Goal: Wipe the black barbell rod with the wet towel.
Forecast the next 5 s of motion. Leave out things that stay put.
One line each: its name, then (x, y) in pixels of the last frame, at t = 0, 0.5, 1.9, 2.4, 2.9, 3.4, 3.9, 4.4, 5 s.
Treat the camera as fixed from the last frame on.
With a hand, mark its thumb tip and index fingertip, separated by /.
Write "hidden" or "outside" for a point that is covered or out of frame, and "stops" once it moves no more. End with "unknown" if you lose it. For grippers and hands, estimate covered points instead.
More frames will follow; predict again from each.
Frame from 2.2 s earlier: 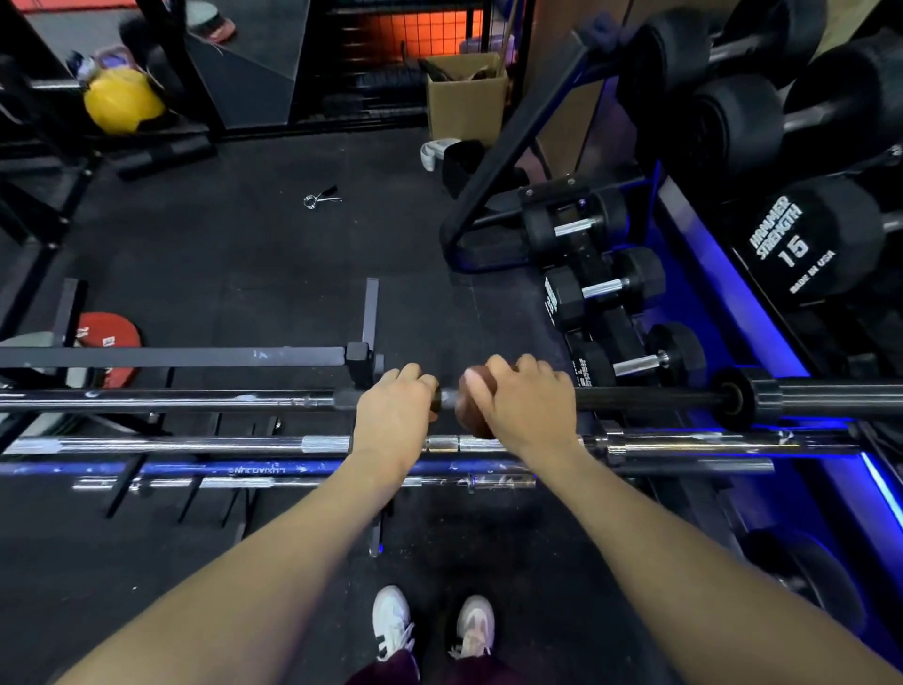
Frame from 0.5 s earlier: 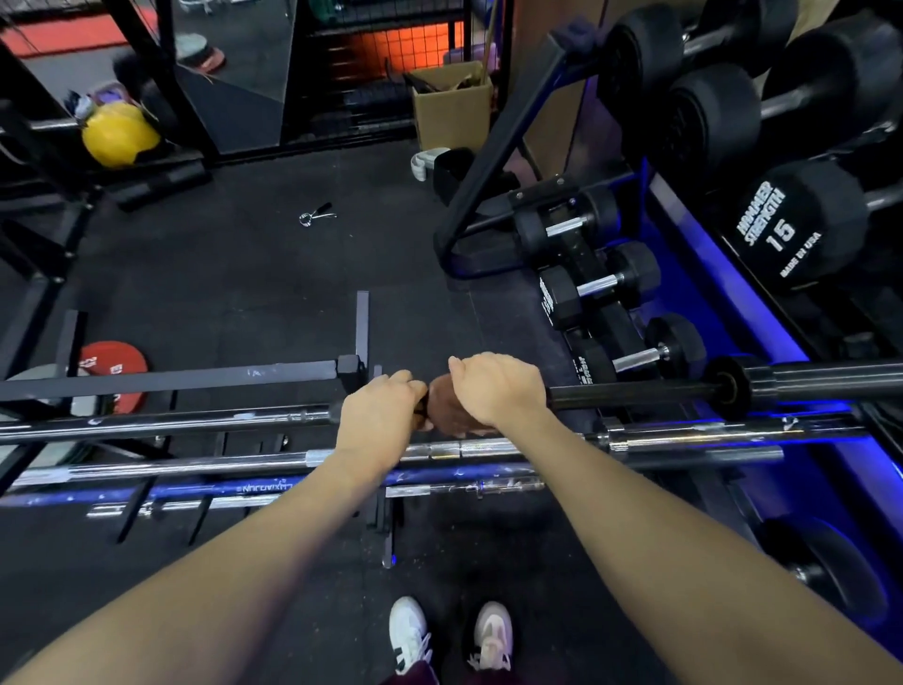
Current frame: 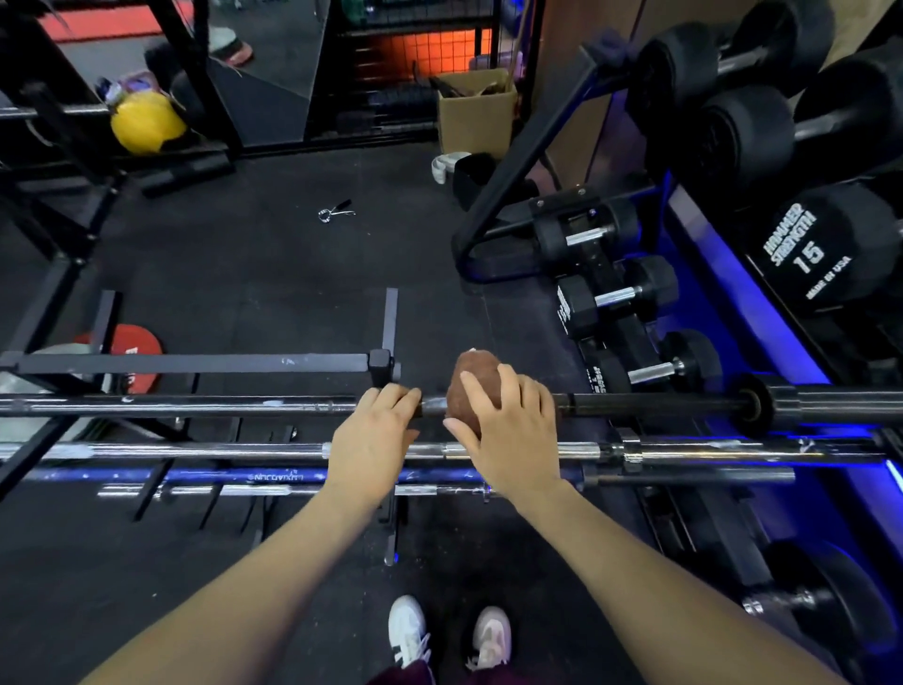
brown towel: (474, 386) (472, 383) (450, 384) (451, 384) (453, 384) (442, 403) (429, 384) (421, 395) (410, 399)
left hand: (415, 425)/(414, 384) (411, 439)/(413, 414) (402, 442)/(411, 411) (404, 441)/(413, 415) (403, 442)/(411, 414) (401, 424)/(413, 406) (334, 416)/(343, 382) (329, 441)/(341, 415) (333, 432)/(340, 408)
right hand: (454, 420)/(476, 386) (455, 416)/(476, 392) (446, 407)/(457, 395) (445, 409)/(458, 397) (449, 418)/(459, 397) (445, 357)/(464, 374) (395, 400)/(431, 379) (418, 370)/(434, 372) (423, 366)/(439, 379)

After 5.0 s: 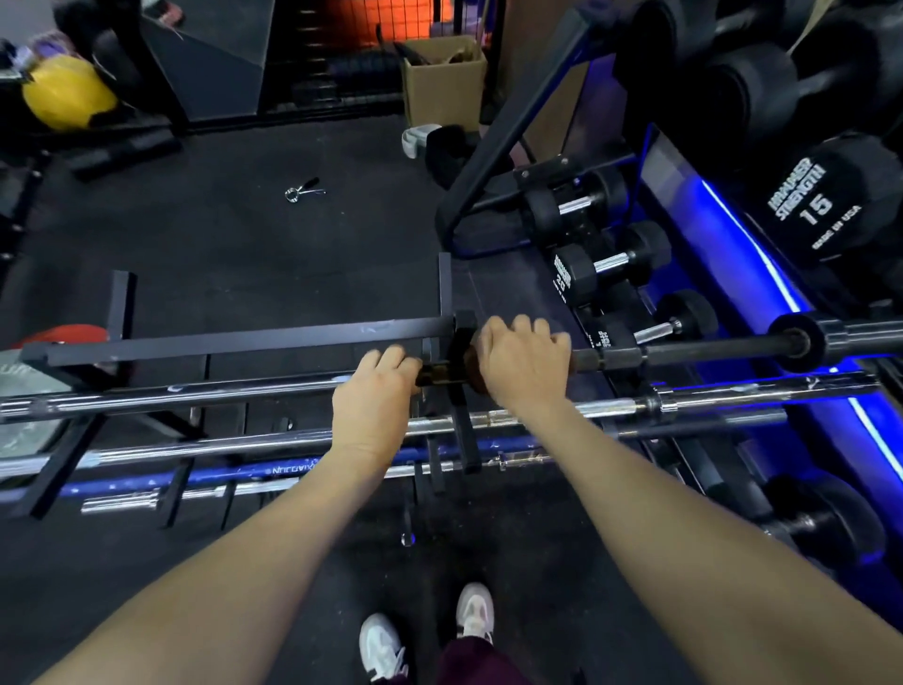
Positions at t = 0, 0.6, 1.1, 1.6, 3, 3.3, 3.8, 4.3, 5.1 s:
brown towel: (478, 367) (475, 365) (493, 344) (512, 334) (525, 332) (516, 360) (510, 342) (556, 386) (564, 348)
left hand: (399, 408)/(406, 383) (405, 394)/(406, 377) (404, 405)/(403, 385) (410, 377)/(406, 361) (392, 422)/(399, 392) (396, 418)/(401, 392) (394, 386)/(404, 372) (539, 418)/(554, 356) (481, 369)/(494, 375)
right hand: (493, 331)/(503, 345) (492, 326)/(501, 345) (481, 373)/(505, 358) (503, 371)/(516, 355) (525, 364)/(539, 352) (523, 314)/(536, 326) (523, 400)/(506, 362) (567, 419)/(547, 380) (559, 366)/(582, 311)

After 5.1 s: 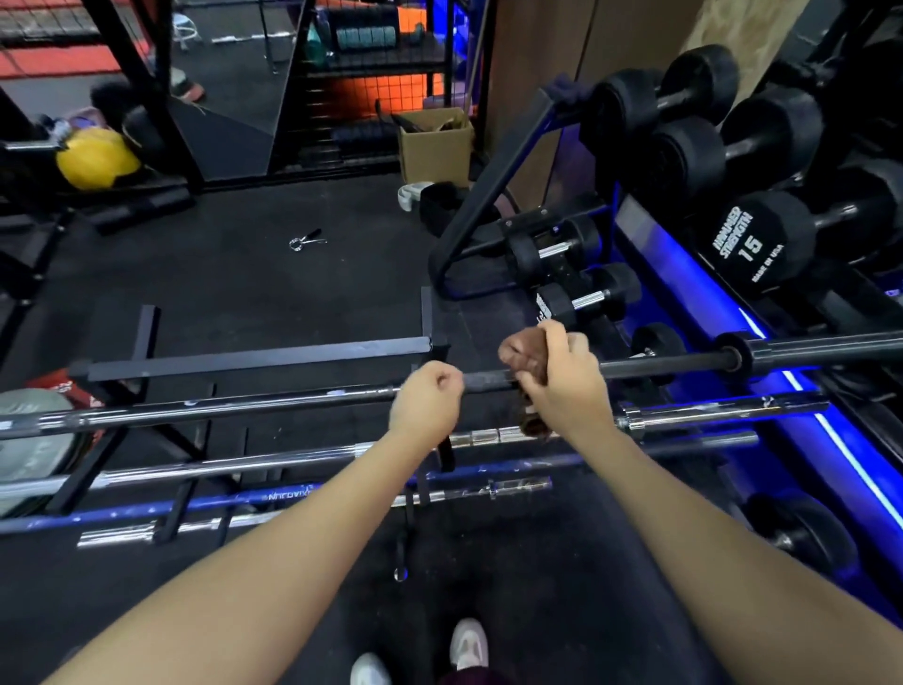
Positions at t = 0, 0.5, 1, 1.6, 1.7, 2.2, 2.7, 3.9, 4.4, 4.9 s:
brown towel: (526, 360) (449, 410) (456, 390) (464, 396) (499, 382) (459, 388) (462, 389) (511, 372) (476, 400) (439, 322)
left hand: (456, 378)/(468, 383) (383, 414)/(402, 376) (380, 413)/(409, 369) (384, 411)/(410, 368) (381, 413)/(407, 370) (379, 411)/(407, 366) (385, 405)/(409, 370) (388, 402)/(414, 366) (422, 365)/(421, 372) (429, 312)/(419, 299)
right hand: (523, 375)/(540, 329) (445, 409)/(440, 366) (451, 389)/(460, 349) (451, 383)/(466, 352) (488, 375)/(498, 341) (471, 412)/(456, 380) (465, 404)/(458, 373) (528, 341)/(533, 345) (481, 365)/(481, 356) (483, 283)/(460, 244)

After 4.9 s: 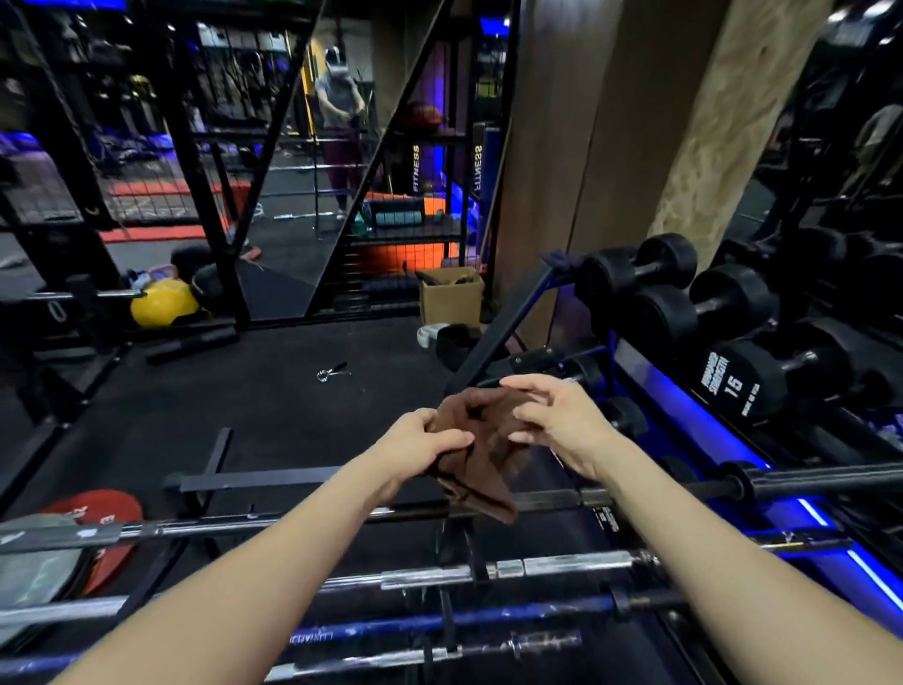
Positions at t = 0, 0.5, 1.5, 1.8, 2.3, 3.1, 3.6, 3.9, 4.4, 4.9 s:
brown towel: (480, 445) (488, 433) (538, 486) (529, 498) (501, 497) (488, 516) (496, 520) (483, 511) stops
left hand: (473, 437)/(463, 427) (447, 402)/(459, 389) (533, 445)/(536, 461) (526, 463)/(530, 472) (449, 505)/(445, 503) (427, 538)/(438, 506) (420, 534)/(435, 501) (424, 539)/(432, 508) (423, 550)/(433, 512) (427, 515)/(434, 484)
right hand: (514, 415)/(496, 386) (526, 414)/(513, 393) (542, 467)/(542, 453) (519, 531)/(515, 455) (484, 504)/(513, 471) (486, 474)/(494, 488) (489, 471)/(496, 487) (489, 485)/(498, 489) (490, 490)/(497, 493) (485, 500)/(488, 492)

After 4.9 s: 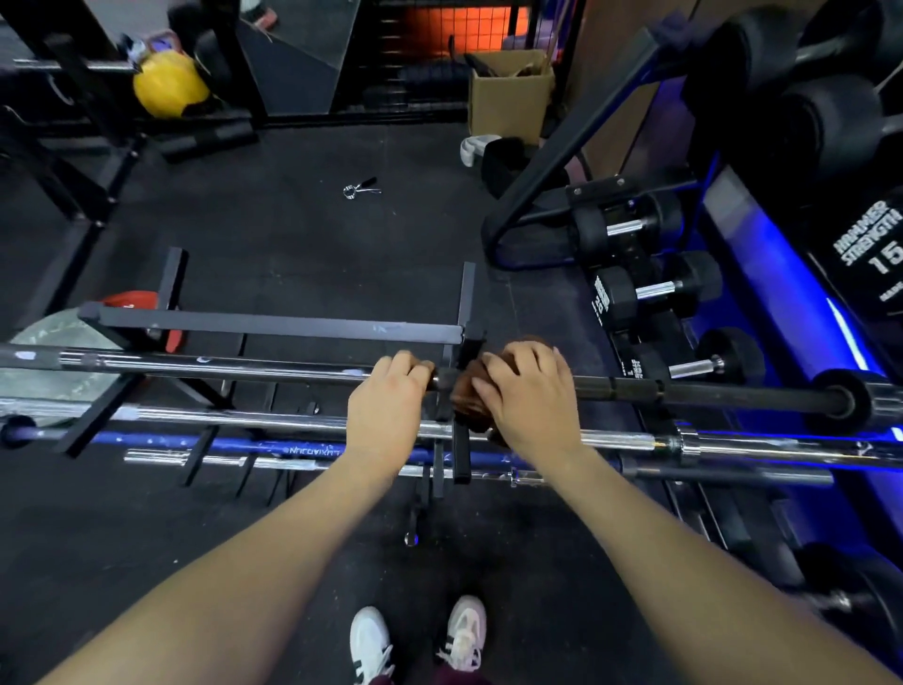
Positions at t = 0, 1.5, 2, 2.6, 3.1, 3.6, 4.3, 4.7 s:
brown towel: (480, 388) (507, 397) (513, 389) (522, 374) (361, 387) (388, 385) (332, 376) (389, 381)
left hand: (409, 384)/(423, 347) (413, 383)/(424, 348) (413, 385)/(425, 354) (399, 391)/(420, 350) (271, 415)/(301, 374) (236, 410)/(263, 370) (210, 413)/(254, 374) (215, 386)/(254, 343)
right hand: (484, 378)/(493, 365) (518, 389)/(523, 369) (523, 366)/(533, 355) (545, 338)/(559, 350) (382, 367)/(386, 355) (402, 382)/(406, 358) (325, 384)/(340, 371) (396, 396)/(407, 355)

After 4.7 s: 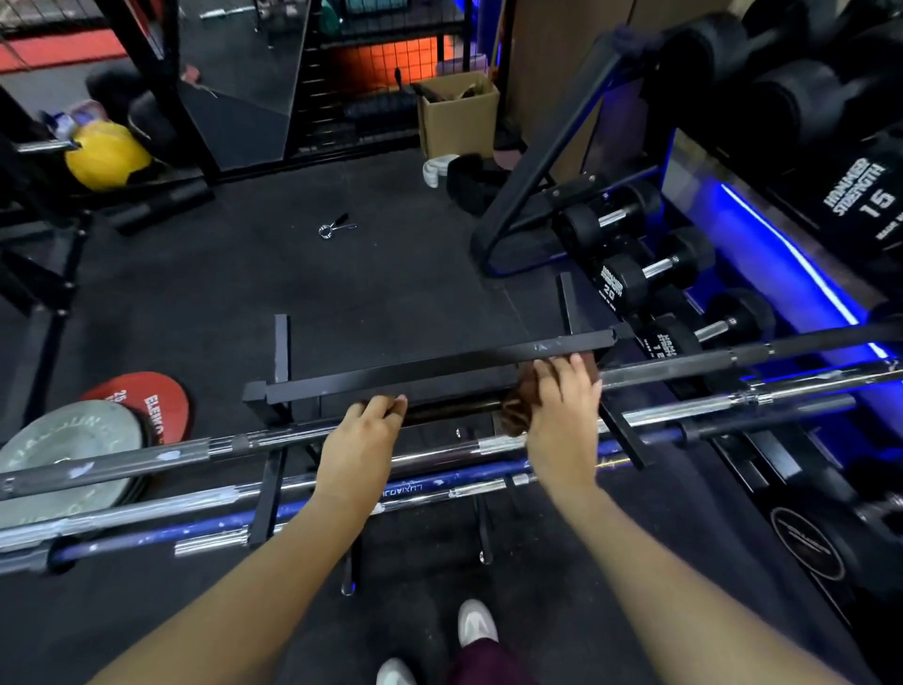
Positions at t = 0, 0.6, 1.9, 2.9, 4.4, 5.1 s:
brown towel: (531, 395) (492, 399) (372, 419) (325, 424) (302, 430) (260, 445)
left hand: (371, 439)/(396, 388) (376, 472)/(388, 403) (281, 466)/(271, 412) (274, 470)/(264, 416) (208, 471)/(225, 417) (194, 469)/(226, 412)
right hand: (542, 408)/(543, 368) (490, 426)/(486, 373) (380, 448)/(367, 390) (326, 466)/(308, 415) (285, 458)/(301, 401) (278, 460)/(262, 449)

